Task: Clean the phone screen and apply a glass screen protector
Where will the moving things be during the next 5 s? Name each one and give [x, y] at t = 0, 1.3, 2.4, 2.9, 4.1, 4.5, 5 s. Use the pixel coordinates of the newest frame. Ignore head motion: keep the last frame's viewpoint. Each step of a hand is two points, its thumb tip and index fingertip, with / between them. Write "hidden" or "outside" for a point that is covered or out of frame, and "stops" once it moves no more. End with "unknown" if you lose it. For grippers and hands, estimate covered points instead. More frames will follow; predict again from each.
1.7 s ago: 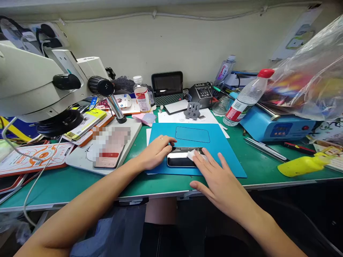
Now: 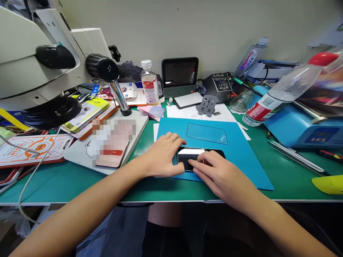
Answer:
white cleaning cloth: [199, 161] [187, 158] [190, 165] [184, 165] [234, 169] [225, 160] [212, 170]
left hand: [182, 162]/[186, 147] [185, 169]/[182, 152] [187, 183]/[185, 151] [188, 154]/[190, 138] [196, 182]/[195, 149] [195, 178]/[194, 148] [196, 162]/[196, 148]
right hand: [196, 168]/[188, 163] [193, 164]/[185, 161] [192, 176]/[184, 167] [183, 178]/[179, 166] [220, 189]/[225, 165] [212, 177]/[216, 159] [217, 177]/[215, 165]

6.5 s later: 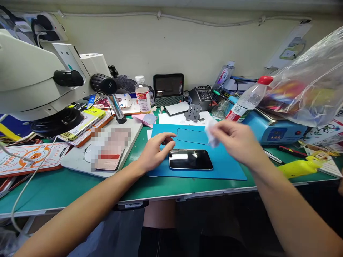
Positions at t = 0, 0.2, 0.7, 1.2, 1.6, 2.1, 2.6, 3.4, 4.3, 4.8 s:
white cleaning cloth: [212, 132] [212, 126] [187, 148] [190, 153] [186, 152] [179, 152] [178, 145] [185, 152] [183, 154] [183, 156]
left hand: [174, 142]/[176, 138] [173, 141]/[177, 138] [180, 148]/[180, 134] [182, 152]/[182, 150] [178, 147]/[180, 149] [179, 142]/[176, 152] [173, 139]/[174, 138] [175, 142]/[180, 139] [179, 148]/[177, 147] [173, 150]/[177, 154]
right hand: [207, 134]/[208, 139] [203, 137]/[203, 143] [193, 146]/[189, 148] [188, 145]/[184, 146] [186, 145]/[185, 150] [183, 150]/[182, 147] [183, 148]/[179, 144] [189, 146]/[184, 143] [187, 153]/[189, 151] [193, 156]/[187, 156]

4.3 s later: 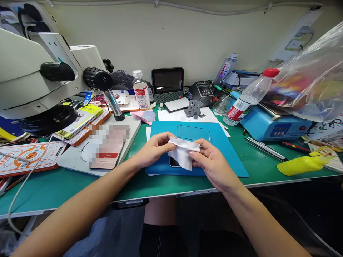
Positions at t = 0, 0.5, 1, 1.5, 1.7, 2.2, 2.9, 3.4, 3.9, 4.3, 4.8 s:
white cleaning cloth: [183, 152] [184, 154] [182, 146] [184, 153] [180, 158] [180, 155] [182, 153] [187, 162] [212, 163] [206, 160] [208, 152]
left hand: [179, 146]/[177, 145] [173, 148]/[178, 152] [178, 147]/[180, 144] [169, 149]/[177, 149] [165, 145]/[173, 145] [165, 143]/[171, 143] [168, 138]/[172, 139] [171, 139]/[173, 140] [173, 141]/[174, 142] [175, 142]/[177, 144] [172, 138]/[172, 138]
right hand: [187, 151]/[190, 149] [194, 153]/[188, 154] [191, 153]/[184, 150] [191, 172]/[186, 161] [195, 179]/[188, 173] [174, 177]/[169, 161] [160, 184]/[170, 152] [167, 203]/[175, 163] [198, 203]/[201, 163] [188, 203]/[194, 161] [176, 167]/[195, 147]

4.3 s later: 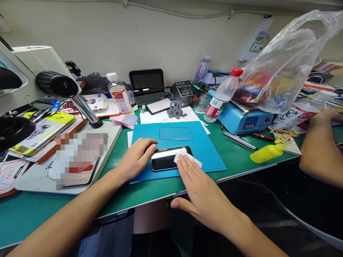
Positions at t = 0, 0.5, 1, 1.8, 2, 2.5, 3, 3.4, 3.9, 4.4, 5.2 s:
white cleaning cloth: [186, 158] [188, 150] [155, 155] [190, 152] [178, 150] [161, 159] [190, 161] [198, 164] [184, 159] [167, 161] [183, 148]
left hand: [155, 145]/[158, 146] [151, 141]/[153, 140] [143, 135]/[152, 138] [150, 141]/[157, 141] [149, 140]/[157, 141] [149, 140]/[156, 142] [149, 142]/[157, 142] [150, 142]/[157, 142] [152, 143]/[159, 143] [150, 142]/[158, 143] [144, 136]/[153, 141]
right hand: [170, 205]/[176, 162] [158, 170]/[177, 146] [125, 191]/[144, 155] [168, 175]/[178, 148] [148, 174]/[165, 147] [134, 203]/[149, 160] [172, 198]/[176, 162] [181, 197]/[185, 163] [162, 202]/[170, 159] [151, 214]/[154, 166] [177, 172]/[175, 148]

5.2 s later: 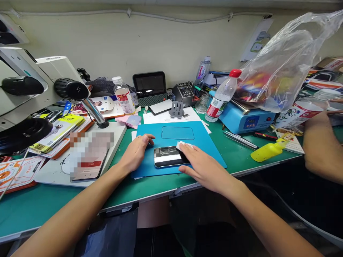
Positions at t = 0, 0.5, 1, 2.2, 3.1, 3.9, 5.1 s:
white cleaning cloth: [183, 146] [196, 159] [197, 165] [179, 157] [159, 158] [159, 158] [181, 145]
left hand: [147, 135]/[155, 140] [149, 136]/[156, 139] [152, 139]/[159, 141] [151, 137]/[157, 133] [147, 136]/[154, 133] [149, 136]/[158, 141] [145, 134]/[152, 129]
right hand: [177, 168]/[176, 146] [196, 170]/[188, 158] [201, 166]/[198, 160] [172, 181]/[171, 161] [148, 189]/[154, 158] [142, 194]/[152, 158] [163, 165]/[173, 143]

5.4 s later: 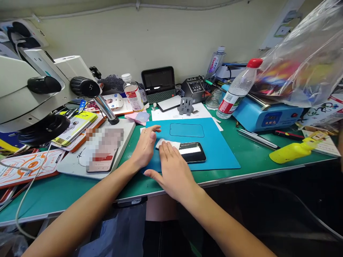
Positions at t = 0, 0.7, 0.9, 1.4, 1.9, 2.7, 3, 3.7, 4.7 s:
white cleaning cloth: [167, 145] [197, 156] [198, 157] [175, 148] [172, 158] [202, 158] [194, 151] [195, 146] hidden
left hand: [153, 131]/[161, 128] [156, 132]/[166, 135] [156, 132]/[166, 138] [156, 133]/[167, 139] [156, 135]/[167, 141] [167, 141]/[169, 142] [166, 140]/[169, 142] [160, 134]/[167, 140] [157, 131]/[167, 136]
right hand: [145, 170]/[160, 145] [190, 184]/[192, 157] [190, 184]/[192, 159] [158, 177]/[169, 149] [161, 192]/[165, 161] [191, 188]/[194, 160] [176, 176]/[184, 152] [194, 156]/[185, 150] [185, 133]/[182, 121]

